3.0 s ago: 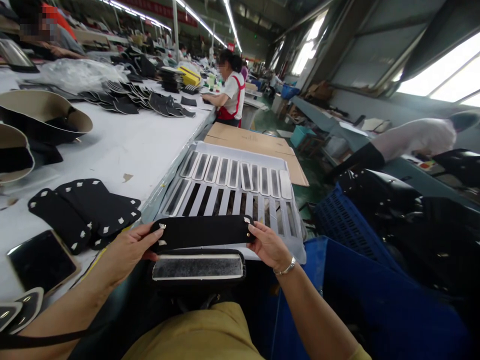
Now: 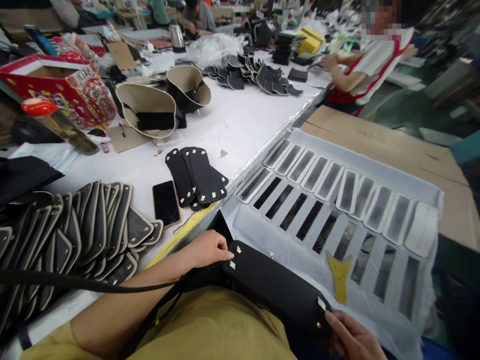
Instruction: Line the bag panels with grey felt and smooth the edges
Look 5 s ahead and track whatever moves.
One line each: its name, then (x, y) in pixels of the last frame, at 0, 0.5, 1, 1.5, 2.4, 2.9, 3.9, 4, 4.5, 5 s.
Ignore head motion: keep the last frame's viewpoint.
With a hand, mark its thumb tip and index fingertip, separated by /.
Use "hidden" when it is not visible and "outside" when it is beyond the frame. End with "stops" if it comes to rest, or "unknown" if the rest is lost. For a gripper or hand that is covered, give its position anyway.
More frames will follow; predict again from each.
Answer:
black oblong bag panel with metal studs: (276, 288) (287, 295) (276, 289) (278, 289) (281, 295) (281, 294) (282, 290) (281, 291) (279, 293) (278, 287)
left hand: (233, 255)/(224, 258) (267, 288)/(270, 284) (295, 325)/(307, 307) (303, 328)/(318, 314) (307, 334)/(332, 315) (305, 334)/(329, 319) (305, 333)/(329, 320) (304, 334)/(328, 321) (303, 336)/(339, 319) (287, 322)/(310, 291)

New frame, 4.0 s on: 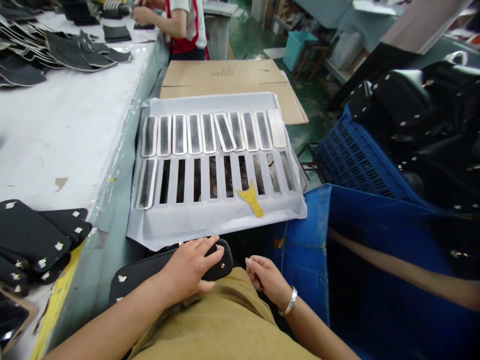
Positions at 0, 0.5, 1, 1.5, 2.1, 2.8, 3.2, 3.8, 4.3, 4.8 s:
black oblong bag panel with metal studs: (173, 270) (171, 273) (171, 269) (159, 272) (151, 275) (147, 277) (146, 277) (143, 281) (137, 283) (136, 287)
left hand: (211, 279)/(223, 252) (208, 283)/(223, 246) (194, 285)/(201, 244) (91, 279)/(91, 290) (96, 291)/(99, 299) (98, 296)/(97, 302) (97, 297)/(102, 282) (98, 283)/(117, 265) (93, 304)/(110, 268) (87, 317)/(106, 273)
right hand: (246, 257)/(250, 270) (227, 260)/(234, 262) (228, 257)/(215, 237) (181, 284)/(168, 243) (142, 294)/(127, 264) (141, 298)/(127, 268) (136, 306)/(113, 287) (131, 297)/(114, 284) (124, 299)/(106, 296) (117, 306)/(101, 311)

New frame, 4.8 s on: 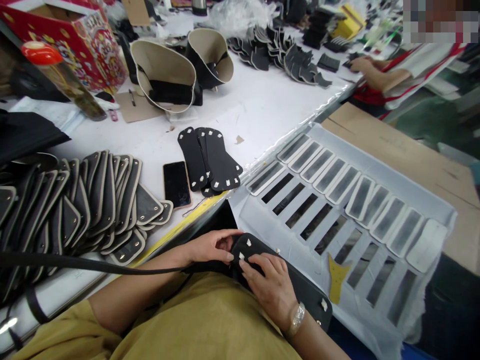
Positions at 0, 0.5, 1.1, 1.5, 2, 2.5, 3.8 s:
black oblong bag panel with metal studs: (279, 280) (279, 282) (282, 282) (280, 279) (279, 276) (283, 274) (294, 297)
left hand: (237, 260)/(245, 235) (238, 266)/(240, 237) (234, 256)/(238, 238) (244, 255)/(244, 235) (241, 251)/(243, 235) (245, 244)/(245, 234) (269, 298)/(283, 279)
right hand: (250, 271)/(239, 262) (250, 271)/(239, 262) (247, 275)/(237, 262) (250, 279)/(240, 264) (253, 268)/(251, 244) (251, 268)/(253, 242) (302, 330)/(316, 285)

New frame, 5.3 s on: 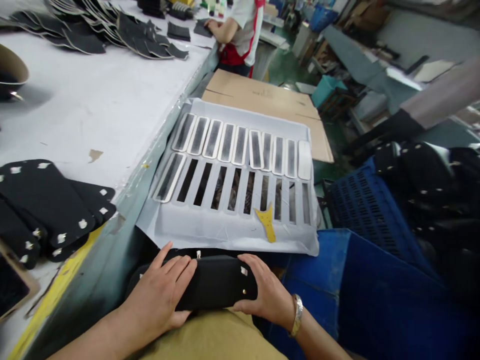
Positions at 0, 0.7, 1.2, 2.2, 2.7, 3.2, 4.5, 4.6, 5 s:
black oblong bag panel with metal studs: (197, 283) (195, 287) (197, 291) (200, 285) (192, 292) (190, 298) (185, 283) stops
left hand: (197, 303)/(201, 264) (228, 302)/(236, 265) (208, 312)/(216, 265) (194, 318)/(196, 259) unknown
right hand: (234, 309)/(236, 258) (253, 280)/(245, 261) (248, 288)/(245, 257) (218, 311)/(212, 265) (202, 285)/(203, 277) (193, 283)/(202, 283) (184, 299)/(187, 265) (180, 313)/(185, 262) (179, 301)/(181, 260)

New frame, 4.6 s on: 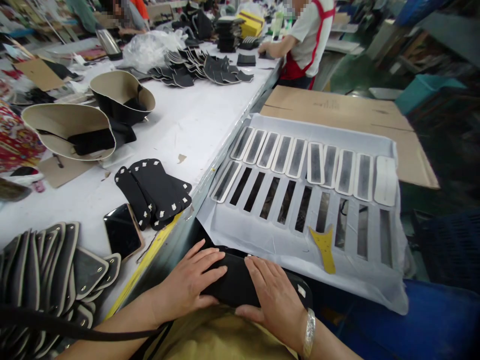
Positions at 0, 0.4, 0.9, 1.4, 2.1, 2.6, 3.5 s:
left hand: (214, 297)/(226, 272) (215, 288)/(225, 269) (216, 295)/(224, 269) (213, 296)/(224, 271) (213, 304)/(219, 252) (218, 272)/(217, 251) (213, 278)/(214, 256)
right hand: (238, 308)/(245, 262) (237, 297)/(241, 258) (236, 298)/(241, 260) (234, 300)/(238, 258) (236, 300)/(235, 261) (231, 301)/(241, 260) (241, 308)/(244, 272)

